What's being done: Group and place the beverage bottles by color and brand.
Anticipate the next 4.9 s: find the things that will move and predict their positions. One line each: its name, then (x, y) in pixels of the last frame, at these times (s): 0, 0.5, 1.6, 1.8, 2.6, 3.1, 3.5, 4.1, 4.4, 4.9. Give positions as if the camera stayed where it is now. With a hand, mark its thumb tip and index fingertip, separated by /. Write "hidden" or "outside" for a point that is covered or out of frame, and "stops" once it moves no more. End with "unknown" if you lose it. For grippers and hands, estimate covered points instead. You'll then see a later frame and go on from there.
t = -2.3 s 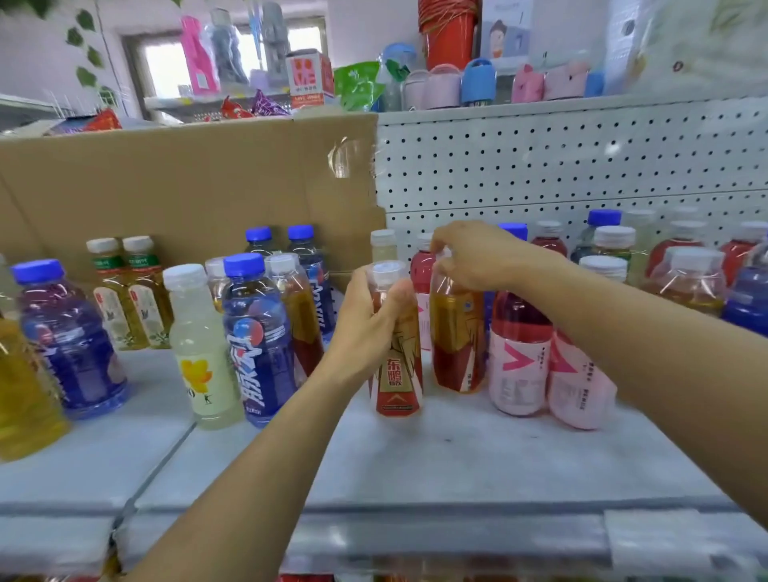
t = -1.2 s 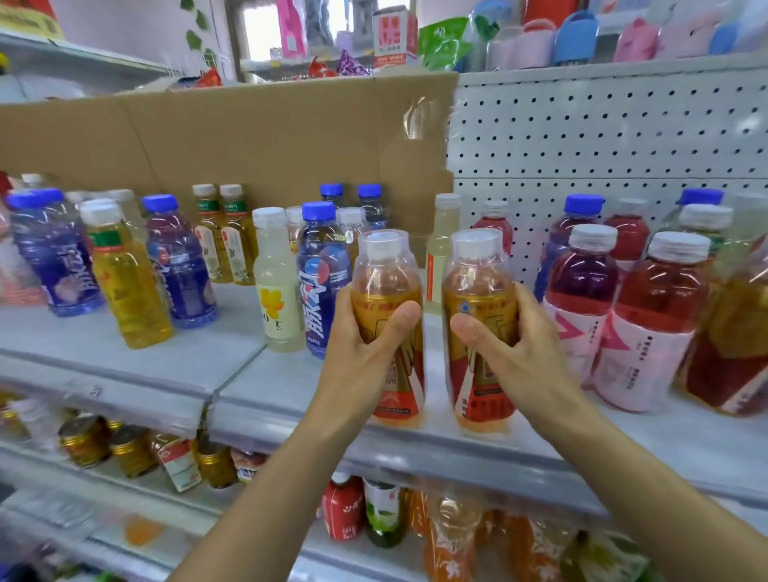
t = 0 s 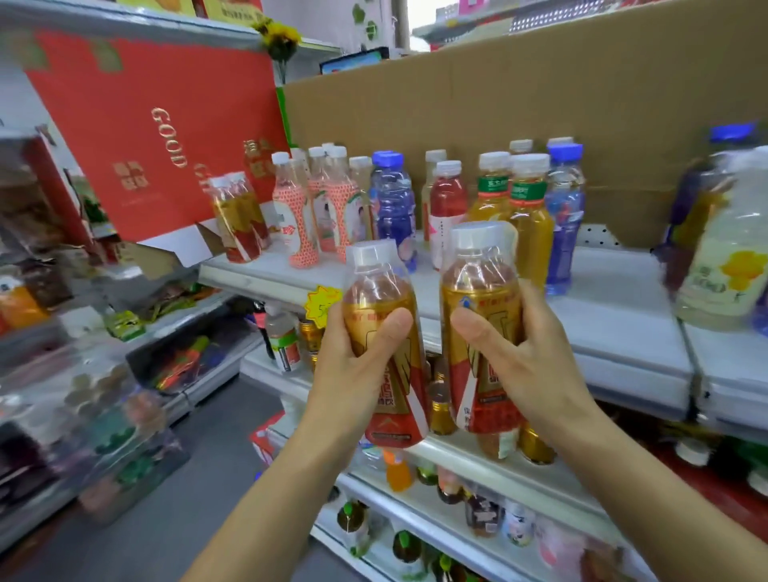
gold and red energy drink bottle: (384, 346) (266, 253) (254, 182) (254, 182) (254, 182) (254, 182) (254, 182) (254, 182) hidden hidden
gold and red energy drink bottle: (484, 330) (340, 250) (299, 225) (292, 225) (267, 220) (267, 220) (267, 220) (267, 220) (267, 220) hidden
red-patterned lychee soda bottle: (294, 214) (294, 214) (294, 214) (292, 212) (221, 203) (218, 200) (224, 211) (266, 228) (342, 273) (596, 350)
red-patterned lychee soda bottle: (320, 202) (320, 202) (320, 202) (320, 202) (320, 202) (316, 204) (289, 207) (305, 227) (397, 291) outside
left hand: (402, 313)/(370, 277) (274, 229)/(266, 219) (269, 198)/(264, 182) (304, 224)/(294, 199) (231, 207)/(226, 190) (229, 205)/(227, 191) (231, 215)/(238, 205) (273, 234)/(285, 218) (354, 286)/(363, 263) (639, 384)/(618, 326)
right hand: (456, 309)/(475, 274) (320, 235)/(334, 224) (278, 215)/(299, 207) (271, 215)/(294, 206) (261, 200)/(295, 180) (296, 197)/(331, 180) (269, 205)/(306, 185) (287, 218)/(326, 188) (374, 274)/(422, 236) (705, 391)/outside

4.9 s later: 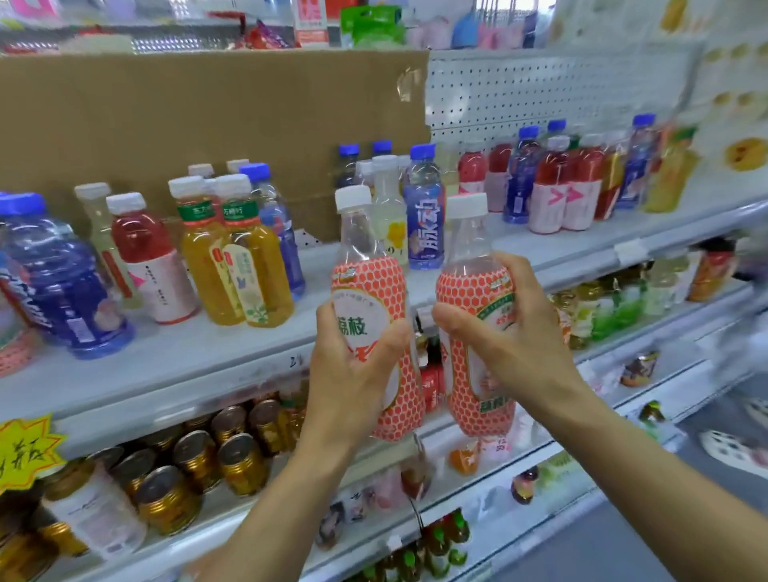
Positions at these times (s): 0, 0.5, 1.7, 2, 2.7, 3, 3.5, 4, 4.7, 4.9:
red-patterned lychee soda bottle: (373, 317) (513, 235) (764, 164) (746, 142) (672, 149) (682, 145) stops
red-patterned lychee soda bottle: (475, 318) (586, 231) outside outside (703, 144) (698, 146) (696, 149) (696, 149) (696, 149) hidden
gold and red energy drink bottle: (611, 178) (611, 178) (611, 178) (611, 178) (611, 178) (611, 178) (611, 178) (610, 175) (652, 171) (695, 155)
yellow tea bottle with green collar: (671, 172) (671, 172) (671, 172) (671, 172) (671, 172) (671, 172) (671, 172) (670, 167) (691, 162) (705, 150)
left hand: (409, 325)/(372, 294) (540, 233)/(509, 220) outside/(758, 153) outside/(749, 130) (696, 152)/(658, 143) (702, 155)/(669, 140) (720, 150)/(715, 140) (622, 176)/(589, 161) (666, 164)/(638, 155) (710, 147)/(676, 144)
right hand: (437, 309)/(472, 259) (565, 216)/(588, 184) outside outside (702, 136)/(715, 123) (698, 140)/(711, 124) (714, 142)/(699, 124) (675, 177)/(663, 152) (690, 171)/(679, 154) (712, 158)/(686, 145)

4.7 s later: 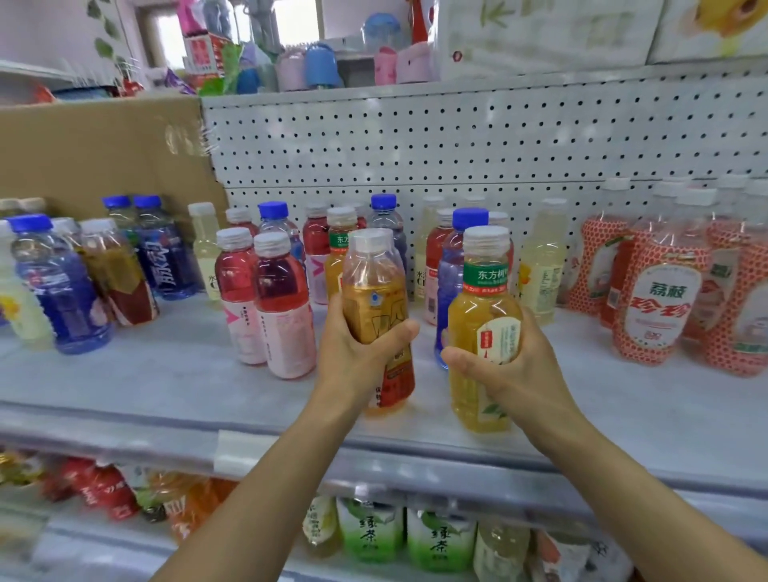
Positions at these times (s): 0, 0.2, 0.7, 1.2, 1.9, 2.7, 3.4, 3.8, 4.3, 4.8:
gold and red energy drink bottle: (378, 324) (351, 327) (143, 403) outside outside outside outside outside outside outside
yellow tea bottle with green collar: (485, 332) (468, 319) (262, 355) outside outside outside outside outside stops
left hand: (416, 320)/(376, 285) (393, 321)/(353, 291) (180, 391)/(159, 356) outside outside outside outside outside outside outside
right hand: (442, 352)/(480, 305) (429, 347)/(457, 294) (203, 398)/(259, 322) outside outside outside outside outside outside outside

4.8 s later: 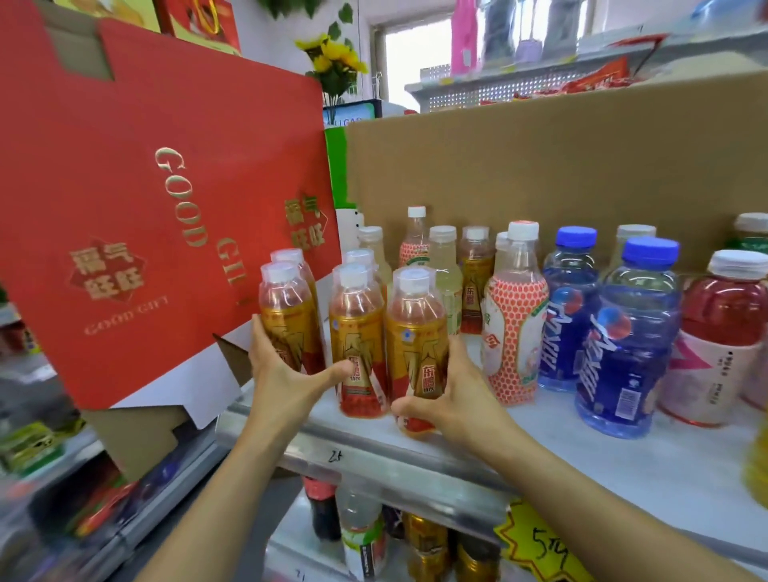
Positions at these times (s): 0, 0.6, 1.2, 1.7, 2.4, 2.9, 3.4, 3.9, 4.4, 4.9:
gold and red energy drink bottle: (416, 350) (398, 354) stops
red-patterned lychee soda bottle: (515, 316) (515, 316) (522, 315) (584, 358) (685, 380) (679, 388) (679, 388) (679, 388) (683, 374) (688, 368)
pale lemon drink bottle: (445, 278) (445, 278) (446, 290) (471, 324) (549, 359) stops
red-patterned lychee soda bottle: (415, 242) (415, 242) (415, 242) (415, 242) (415, 242) (415, 242) (429, 264) (480, 320) (513, 351) (517, 351)
gold and red energy drink bottle: (292, 330) hidden hidden (310, 350) stops
left hand: (364, 365)/(259, 307) (370, 277)/(305, 215) (465, 238)/(446, 216) (487, 264)/(485, 250) (586, 284)/(587, 267) (453, 204)/(448, 182) (433, 228)/(431, 220) (484, 246)/(482, 245) (525, 246)/(504, 252) (517, 270)/(503, 261)
right hand: (385, 409)/(419, 347) (469, 276)/(497, 231) (503, 248)/(511, 237) (556, 273)/(561, 252) (646, 275)/(658, 236) (547, 268)/(535, 248) (557, 261)/(537, 248) (624, 255)/(647, 181) (622, 362)/(709, 302) (625, 362)/(694, 320)

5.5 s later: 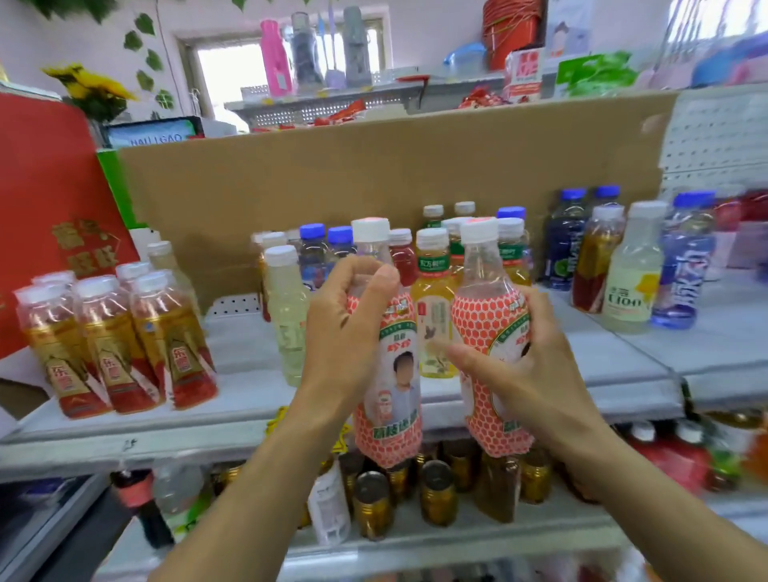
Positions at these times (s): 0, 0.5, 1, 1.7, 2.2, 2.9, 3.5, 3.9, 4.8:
red-patterned lychee soda bottle: (493, 342) outside outside outside outside outside outside stops
red-patterned lychee soda bottle: (383, 348) outside outside outside outside outside outside stops
left hand: (392, 266)/(397, 277) outside outside outside outside outside outside outside outside
right hand: (443, 350)/(489, 294) outside outside outside outside outside outside outside outside

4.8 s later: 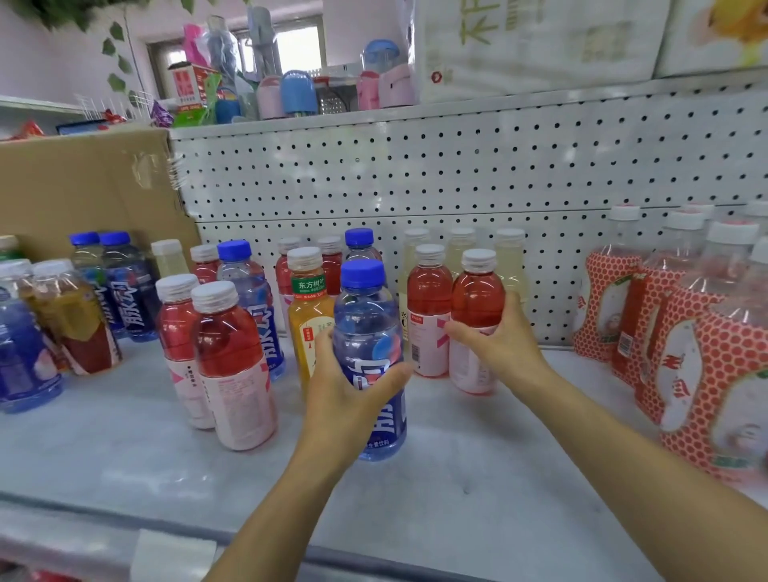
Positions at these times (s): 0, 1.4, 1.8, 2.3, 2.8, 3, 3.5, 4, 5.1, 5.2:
blue Mizone bottle: (368, 360) (461, 343) stops
red vitamin water bottle: (476, 322) (552, 378) (553, 379) (508, 417) (267, 423) (182, 408) (191, 396) (187, 377) (181, 380) (181, 380)
red vitamin water bottle: (430, 312) (421, 312) (399, 344) (377, 396) (93, 421) (62, 394) (109, 382) (137, 364) (126, 382) (126, 382)
blue Mizone bottle: (250, 306) (250, 306) (250, 306) (250, 306) (250, 306) (250, 306) (250, 306) (250, 306) (271, 327) (285, 334)
yellow tea bottle with green collar: (311, 318) (311, 318) (311, 318) (311, 318) (311, 318) (311, 318) (311, 318) (311, 318) (330, 343) (353, 356)
left hand: (402, 361)/(349, 319) (440, 255)/(433, 259) (406, 273)/(400, 272) (425, 368)/(364, 311) (115, 403)/(85, 342) (85, 375)/(56, 329) (117, 431)/(115, 343) (142, 396)/(150, 327) (275, 268)/(280, 254) (289, 270)/(296, 257)
right hand: (443, 321)/(479, 289) (511, 384)/(546, 324) (513, 386)/(544, 323) (471, 438)/(491, 357) (188, 457)/(256, 373) (105, 431)/(173, 357) (104, 464)/(237, 349) (101, 428)/(193, 343) (303, 280)/(308, 258) (322, 290)/(332, 267)

